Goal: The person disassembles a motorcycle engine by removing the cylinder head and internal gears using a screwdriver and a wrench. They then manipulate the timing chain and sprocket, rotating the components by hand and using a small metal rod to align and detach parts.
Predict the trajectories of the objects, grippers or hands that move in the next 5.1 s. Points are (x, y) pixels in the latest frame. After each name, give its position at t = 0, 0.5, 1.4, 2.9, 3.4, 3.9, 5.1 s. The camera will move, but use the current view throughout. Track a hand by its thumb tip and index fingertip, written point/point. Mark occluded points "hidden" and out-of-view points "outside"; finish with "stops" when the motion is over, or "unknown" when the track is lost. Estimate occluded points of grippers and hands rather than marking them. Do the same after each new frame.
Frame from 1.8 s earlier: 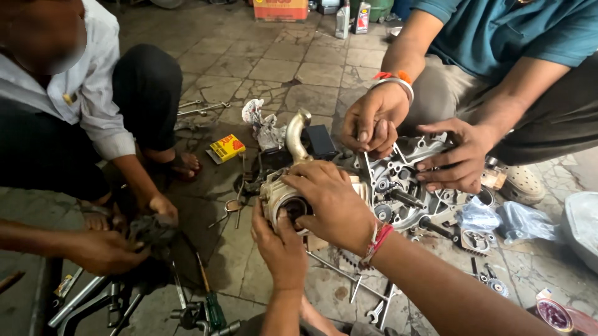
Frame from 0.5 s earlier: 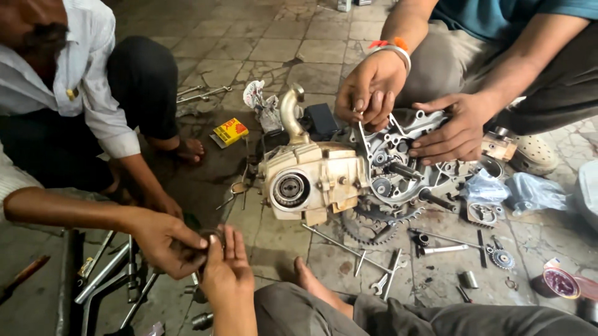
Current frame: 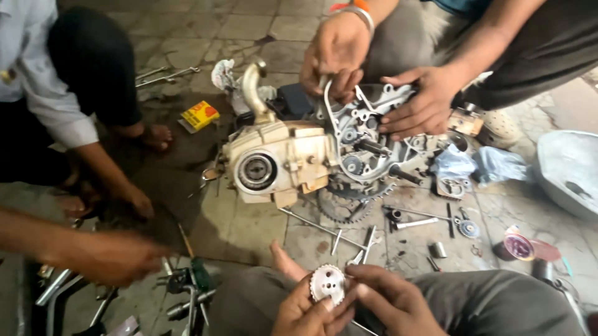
round toothed cam sprocket: (328, 284) (338, 294) (341, 304) (256, 172) (260, 170) stops
small green-handled screwdriver: hidden outside hidden hidden hidden hidden (295, 186)
left hand: (325, 298)/(328, 273) (327, 310)/(336, 286) (331, 287)/(328, 264) (266, 184)/(241, 182) (264, 179)/(217, 165) (261, 176)/(215, 162) (258, 171)/(226, 152)
right hand: (367, 288)/(358, 276) (355, 294)/(349, 290) (346, 321)/(349, 318) unknown

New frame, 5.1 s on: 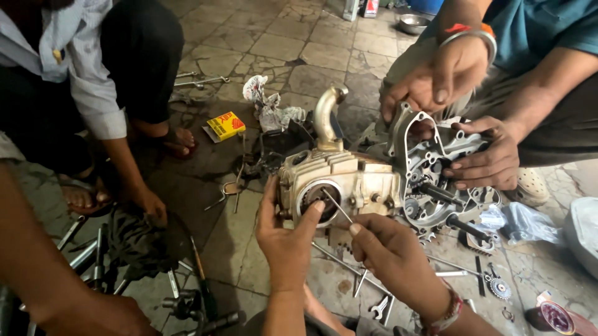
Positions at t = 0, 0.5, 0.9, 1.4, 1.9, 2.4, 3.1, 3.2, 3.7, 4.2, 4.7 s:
small green-handled screwdriver: (355, 225) (358, 220) (362, 224) (361, 233) (355, 202) (368, 202) (385, 201) (385, 207) (355, 212) (355, 214) (352, 222)
right hand: (357, 226)/(343, 228) (358, 228)/(357, 220) (363, 232)/(361, 219) (361, 242)/(362, 228) (354, 205)/(356, 191) (340, 194)/(347, 174) (378, 227)/(374, 212) (377, 220)/(370, 198) (361, 232)/(352, 211) (362, 234)/(355, 214) (354, 231)/(347, 212)

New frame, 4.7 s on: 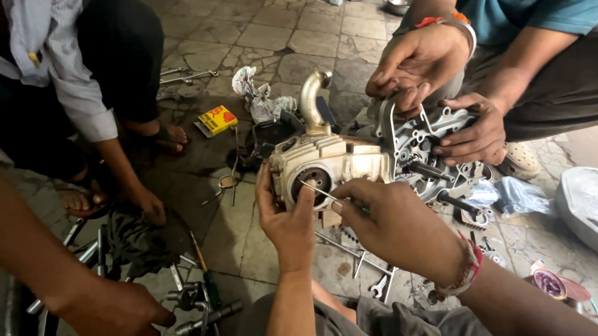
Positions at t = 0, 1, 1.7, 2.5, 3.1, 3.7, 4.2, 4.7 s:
small green-handled screwdriver: (340, 203) (335, 203) (335, 205) (345, 179) (364, 161) (360, 169) (334, 204) (339, 190)
right hand: (343, 210)/(335, 193) (335, 203)/(327, 203) (335, 210)/(330, 205) (337, 165)/(344, 188) (342, 162)/(354, 183) (343, 175)/(342, 195) (330, 213)/(322, 203) (337, 186)/(329, 175)

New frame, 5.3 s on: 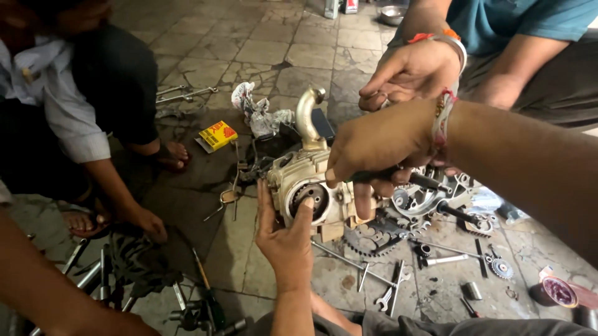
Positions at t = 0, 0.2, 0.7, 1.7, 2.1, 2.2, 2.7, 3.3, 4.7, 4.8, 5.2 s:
small green-handled screwdriver: (360, 176) (349, 190) (326, 217) (349, 233) (352, 235) (349, 234) (346, 235) (347, 236) (482, 191) (469, 185) (450, 185)
right hand: (332, 181)/(355, 193) (321, 205)/(328, 214) (336, 247)/(331, 208) (343, 217)/(323, 223) (346, 224)/(320, 224) (344, 219)/(321, 226) (342, 222)/(319, 226) (341, 221)/(320, 225) (460, 210)/(468, 215) (448, 192)/(446, 178) (418, 185)/(426, 164)

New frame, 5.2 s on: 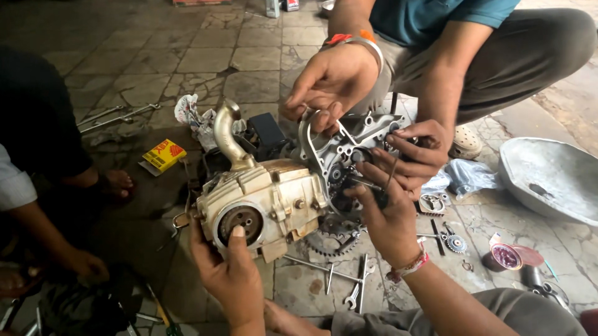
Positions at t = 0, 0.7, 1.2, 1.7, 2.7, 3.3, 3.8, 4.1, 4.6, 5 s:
small green-handled screwdriver: (387, 185) (396, 211) (386, 251) (379, 277) stops
steel open-ended wrench: (359, 288) (359, 288) (359, 288) (365, 279) (387, 317) (385, 165) (370, 156) (362, 151) (350, 143) (387, 172)
right hand: (356, 189)/(361, 166) (377, 206)/(379, 192) (382, 280)/(390, 276) (354, 294)/(365, 280) (396, 278)/(389, 282) (418, 166)/(395, 160) (388, 177)/(388, 172) (386, 166)/(385, 159) (398, 174)/(386, 156) (390, 176)/(406, 156)

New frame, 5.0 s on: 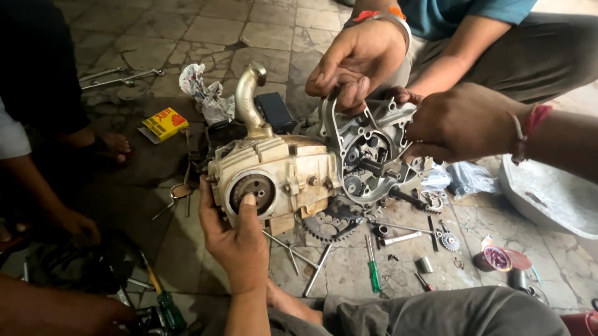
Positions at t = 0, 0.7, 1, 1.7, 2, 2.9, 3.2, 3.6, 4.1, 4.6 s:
round toothed cam sprocket: (252, 193) (251, 193) (251, 194) (253, 193) (252, 193) (240, 193) (247, 193) (245, 191) (245, 193) (250, 194)
steel open-ended wrench: (404, 153) (391, 154) (392, 154) (391, 159) (391, 156) (407, 273) (349, 271) (356, 269) (421, 276) (421, 276)
right hand: (407, 157)/(424, 139) (399, 156)/(406, 139) (399, 156)/(409, 139) (401, 153)/(412, 138) (405, 151)/(415, 139) (416, 257)/(399, 245) (357, 276)/(357, 277) (355, 274)/(358, 273) (390, 184)/(406, 157) (390, 220)/(406, 197)

